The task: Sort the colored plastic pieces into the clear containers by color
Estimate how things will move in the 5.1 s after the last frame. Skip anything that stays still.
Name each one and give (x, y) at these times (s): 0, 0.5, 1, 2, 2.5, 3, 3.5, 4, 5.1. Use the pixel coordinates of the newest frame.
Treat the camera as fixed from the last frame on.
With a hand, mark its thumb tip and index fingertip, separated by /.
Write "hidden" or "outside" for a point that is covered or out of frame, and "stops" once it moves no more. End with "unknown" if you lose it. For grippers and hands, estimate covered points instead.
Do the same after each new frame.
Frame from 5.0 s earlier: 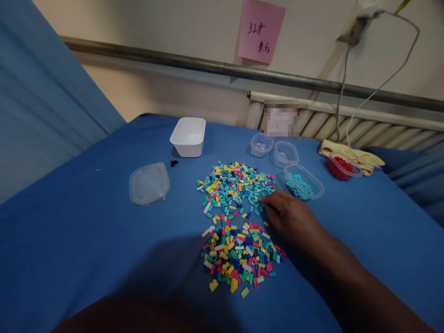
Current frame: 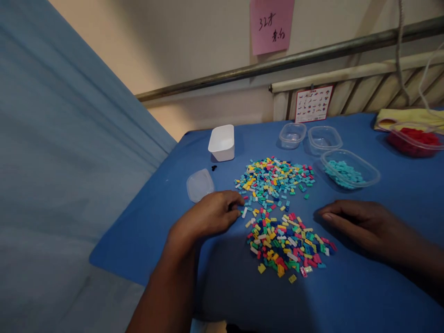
small turquoise plastic piece: hidden hidden hidden hidden (249, 194) (260, 202) (298, 179) (343, 152) hidden
left hand: (238, 213)/(244, 209) (246, 210)/(256, 201) (253, 209)/(258, 204) (247, 201)/(256, 201) (247, 200)/(252, 195) (253, 206)/(262, 207) (256, 207)/(261, 210) (335, 159)/(340, 158) (252, 222)/(262, 219)
right hand: (323, 220)/(316, 220) (323, 218)/(316, 221) (322, 216)/(317, 220) (322, 216)/(318, 222) (323, 215)/(319, 222) (321, 214)/(318, 223) (321, 212)/(319, 222) (318, 208)/(315, 214) (323, 239)/(314, 237)

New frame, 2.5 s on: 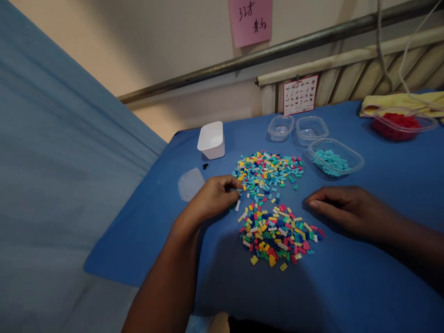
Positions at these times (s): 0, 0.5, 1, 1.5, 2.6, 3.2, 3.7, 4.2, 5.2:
small turquoise plastic piece: (239, 191) (251, 198) (285, 172) (326, 142) hidden hidden hidden hidden hidden
left hand: (238, 197)/(243, 191) (244, 202)/(252, 202) (247, 202)/(252, 205) (319, 150)/(324, 149) (242, 218)/(253, 214) (295, 253)/(265, 207) (249, 197)/(252, 199) (250, 198)/(255, 205) (305, 191)/(302, 187)
right hand: (310, 205)/(308, 211) (308, 204)/(306, 213) (308, 203)/(307, 212) (306, 199)/(304, 205) (310, 228)/(303, 226) (295, 247)/(275, 223) (299, 251)/(276, 226) (301, 217)/(286, 212) (309, 195)/(301, 189)

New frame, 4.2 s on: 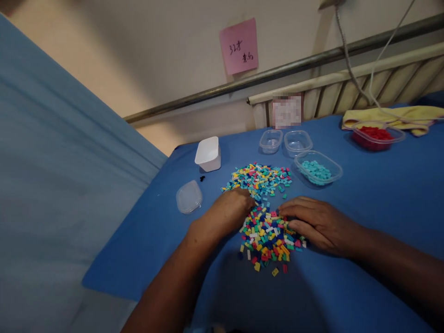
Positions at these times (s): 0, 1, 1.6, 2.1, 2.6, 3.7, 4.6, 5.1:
small turquoise plastic piece: hidden (288, 197) (322, 166) hidden hidden hidden hidden hidden
left hand: (244, 208)/(248, 215) (289, 200)/(289, 197) (243, 191)/(253, 190) (240, 205)/(252, 207) (247, 201)/(251, 204) (248, 205)/(257, 199) (249, 202)/(253, 205) (244, 195)/(248, 192)
right hand: (288, 225)/(275, 221) (294, 204)/(286, 199) (324, 171)/(318, 166) (278, 210)/(271, 210) (268, 206)/(265, 210) unknown

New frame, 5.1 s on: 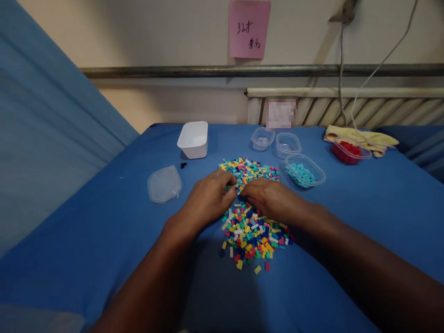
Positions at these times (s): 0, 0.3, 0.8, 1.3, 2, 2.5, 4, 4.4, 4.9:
small turquoise plastic piece: hidden hidden hidden hidden hidden (238, 190) (300, 160) hidden hidden
left hand: (232, 190)/(235, 188) (224, 183)/(228, 182) (218, 195)/(227, 194) (218, 204)/(222, 210) (219, 197)/(224, 199) (239, 189)/(236, 187) (297, 164)/(300, 162) (271, 155)/(272, 153) (265, 193)/(256, 170)
right hand: (251, 198)/(241, 199) (254, 198)/(245, 198) (260, 196)/(255, 198) (262, 198)/(260, 199) (253, 202)/(244, 203) (253, 202)/(255, 206) (275, 211)/(277, 217) stops

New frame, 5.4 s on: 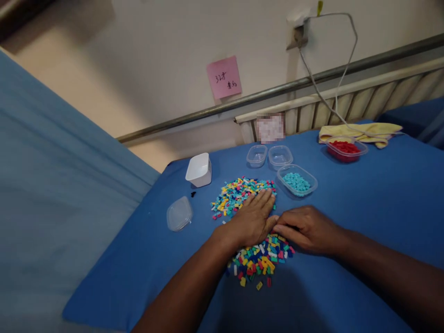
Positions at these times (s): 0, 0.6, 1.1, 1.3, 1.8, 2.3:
left hand: (279, 219)/(275, 197) (224, 196)/(219, 187) (228, 212)/(232, 203) (223, 229)/(232, 223) (216, 227)/(229, 218) (219, 224)/(232, 221)
right hand: (275, 229)/(285, 236) (275, 227)/(277, 232) (274, 232)/(268, 230) (273, 236)/(267, 236) (273, 237)/(267, 237) (275, 228)/(269, 228)

